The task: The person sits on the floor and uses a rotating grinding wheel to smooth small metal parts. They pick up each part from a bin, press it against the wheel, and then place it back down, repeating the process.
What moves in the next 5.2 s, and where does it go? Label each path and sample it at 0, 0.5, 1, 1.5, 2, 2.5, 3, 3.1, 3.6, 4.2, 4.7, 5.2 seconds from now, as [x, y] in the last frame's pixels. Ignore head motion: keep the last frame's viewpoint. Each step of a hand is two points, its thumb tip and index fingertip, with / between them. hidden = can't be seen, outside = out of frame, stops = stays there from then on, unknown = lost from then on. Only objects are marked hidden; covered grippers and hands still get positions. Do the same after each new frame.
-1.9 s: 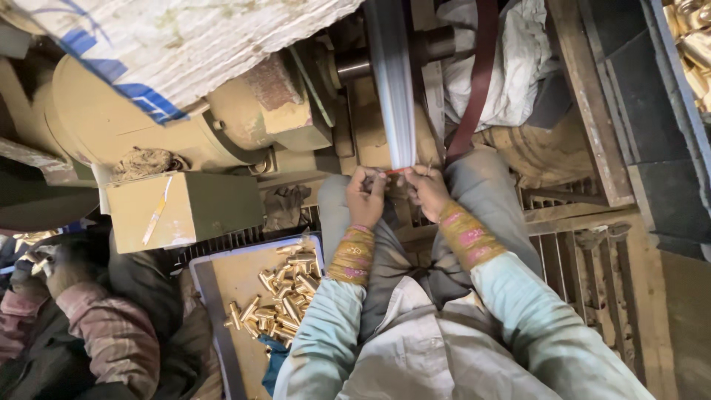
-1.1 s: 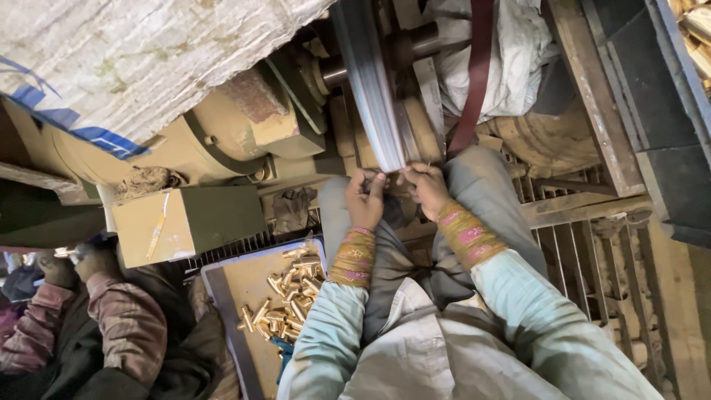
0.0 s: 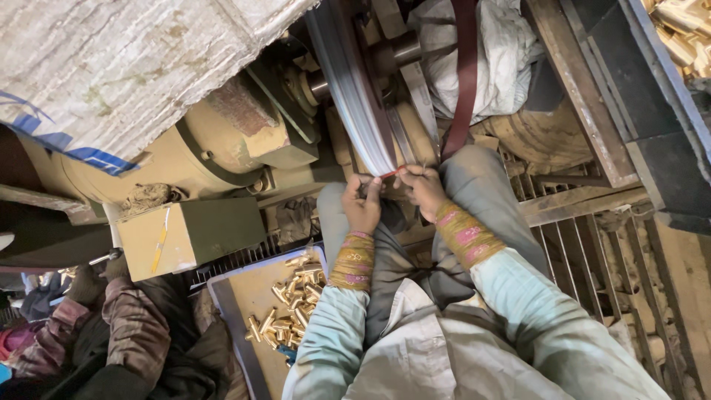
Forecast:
red-handled thin blade: [388, 174] [385, 179] [392, 176] [303, 240] [165, 251] stops
dark blue thin blade: hidden hidden hidden hidden hidden hidden [406, 230] [408, 231] [392, 249] [393, 273] [389, 284] [388, 284]
left hand: [377, 180]/[375, 185] [374, 180]/[371, 186] [383, 181]/[381, 184] [303, 244]/[304, 247] [162, 263]/[168, 262] [192, 262]/[183, 263] [418, 250]/[416, 245] [416, 246]/[416, 246] [387, 251]/[387, 248] [395, 280]/[393, 269] [395, 290]/[383, 280] [393, 291]/[383, 280]
right hand: [402, 172]/[397, 176] [399, 175]/[395, 178] [411, 172]/[405, 177] [424, 201]/[423, 206] [419, 213]/[420, 215] [429, 200]/[419, 209] [407, 234]/[387, 231] [407, 239]/[391, 228] [424, 252]/[417, 254] [432, 267]/[424, 279] [428, 280]/[423, 291] [430, 280]/[423, 292]

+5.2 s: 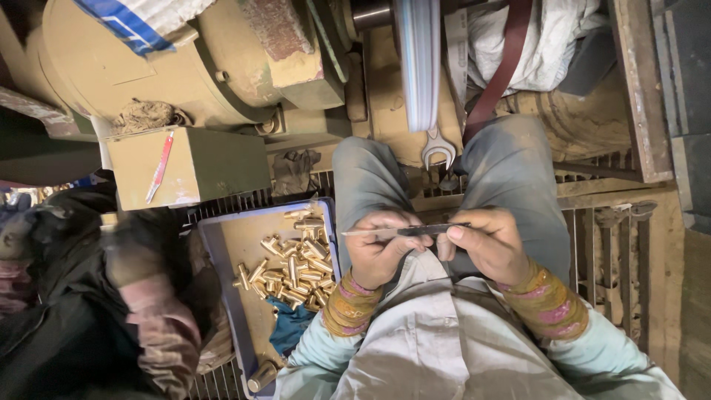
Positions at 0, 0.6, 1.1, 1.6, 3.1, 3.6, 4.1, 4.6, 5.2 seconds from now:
dark blue thin blade: [409, 230] [407, 233] [428, 233] [433, 215] [414, 130] [416, 124] [414, 127] [415, 124] [408, 127]
left hand: [414, 237]/[404, 225] [409, 240]/[412, 236] [411, 237]/[416, 230] [408, 221]/[405, 216] [408, 129]/[406, 127] [407, 128]/[406, 127] [405, 127]/[402, 127] [408, 128]/[405, 130] [401, 125]/[396, 128]
right hand: [456, 230]/[444, 242] [453, 238]/[444, 234] [460, 232]/[457, 225] [461, 214]/[454, 210] [433, 121]/[431, 119] [434, 120]/[433, 118] [429, 121]/[424, 120] [431, 120]/[429, 120] [420, 124]/[415, 123]

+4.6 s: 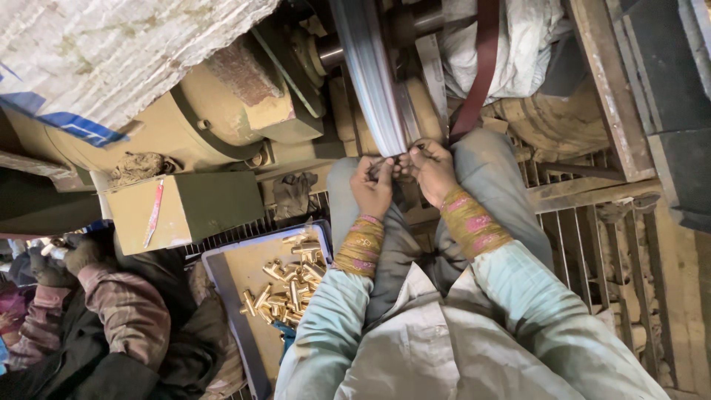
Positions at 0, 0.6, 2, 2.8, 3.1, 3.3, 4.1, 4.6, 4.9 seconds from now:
dark blue thin blade: [398, 156] [391, 158] [391, 158] [394, 156] [402, 164] [410, 166] [424, 162] [419, 160] [417, 159]
left hand: [390, 160]/[388, 162] [382, 160]/[377, 163] [382, 161]/[379, 165] [386, 159]/[383, 162] [387, 165]/[382, 165] [400, 166]/[398, 166] [416, 162]/[415, 156] [410, 160]/[407, 160] [405, 159]/[402, 160]
right hand: [414, 149]/[412, 149] [404, 153]/[399, 152] [402, 154]/[399, 158] [407, 150]/[404, 152] [425, 160]/[418, 163] [432, 163]/[425, 168] [431, 160]/[433, 161] [425, 163]/[426, 160] [422, 162]/[423, 161]

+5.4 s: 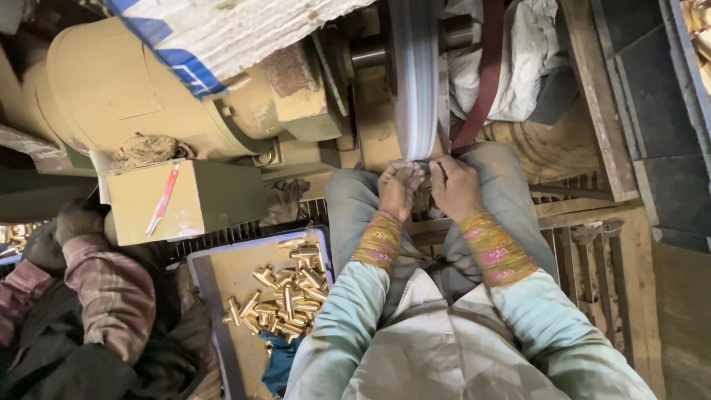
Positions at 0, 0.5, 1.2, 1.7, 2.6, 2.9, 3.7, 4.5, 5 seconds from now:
dark blue thin blade: [422, 163] [423, 164] [416, 164] [413, 162] [417, 163] [412, 163] [415, 201] [404, 205] [412, 198]
left hand: [409, 165]/[409, 164] [411, 164]/[411, 158] [404, 163]/[402, 164] [399, 162]/[397, 163] [405, 163]/[406, 162] [400, 162]/[399, 162] [409, 211]/[408, 195] [388, 203]/[395, 200] [385, 197]/[391, 198]
right hand: [433, 162]/[435, 163] [433, 163]/[437, 165] [427, 166]/[428, 165] [425, 167]/[425, 165] [427, 166]/[430, 167] [424, 168]/[425, 168] [422, 200]/[427, 199] [431, 206]/[426, 204] [438, 198]/[438, 176]

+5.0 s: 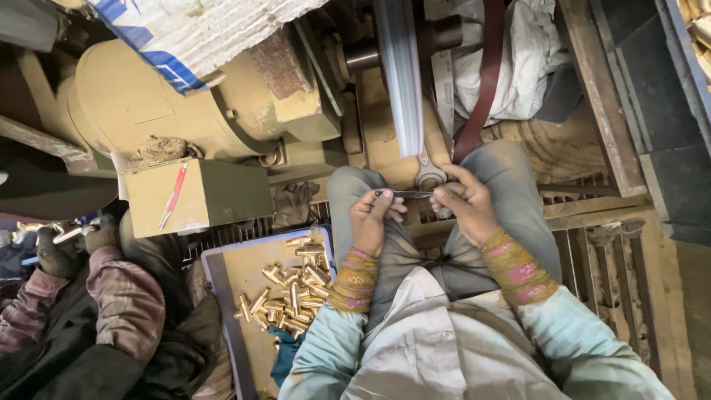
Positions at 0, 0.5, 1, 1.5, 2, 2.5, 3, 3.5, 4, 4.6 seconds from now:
dark blue thin blade: [413, 194] [411, 193] [421, 184] [407, 170] [395, 160] [393, 160] [394, 161] [396, 161] [400, 160] [260, 195]
left hand: [387, 194]/[393, 195] [386, 193]/[393, 193] [394, 192]/[402, 192] [393, 176]/[394, 177] [385, 161]/[384, 161] [387, 159]/[387, 160] [389, 159]/[390, 161] [391, 160]/[391, 161] [394, 161]/[394, 162] [234, 218]/[225, 216]
right hand: [439, 193]/[439, 172] [429, 199]/[421, 194] [431, 187]/[426, 193] [423, 167]/[419, 173] [409, 158]/[406, 162] [407, 157]/[403, 160] [409, 157]/[405, 161] [413, 156]/[408, 161] [419, 157]/[414, 164] [462, 170]/[466, 166]

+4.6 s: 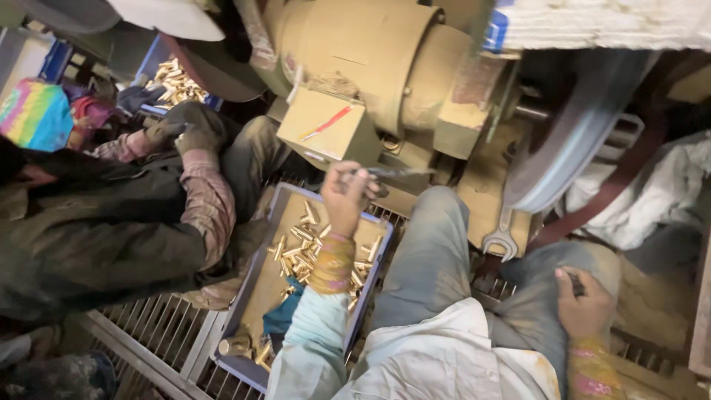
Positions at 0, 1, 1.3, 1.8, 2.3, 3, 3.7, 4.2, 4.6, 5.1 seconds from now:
red-handled thin blade: [327, 123] [327, 123] [338, 135] [340, 155] [344, 153] [455, 230] [536, 317] [539, 307] [531, 314] [527, 313]
dark blue thin blade: [387, 172] [329, 114] stops
left hand: [364, 174]/[359, 168] [330, 146]/[325, 144] [328, 154]/[326, 148] [323, 155]/[326, 150] [325, 156]/[326, 148] [436, 226]/[436, 224] [497, 309]/[481, 314] outside outside [503, 335]/[507, 319]
right hand: [560, 274]/[565, 274] [581, 272]/[582, 273] [582, 272]/[583, 274] [581, 272]/[582, 274] [578, 275]/[579, 276] [554, 284]/[558, 273] [546, 330]/[546, 320] [547, 326]/[550, 318] [545, 327]/[547, 318] [541, 332]/[542, 324]

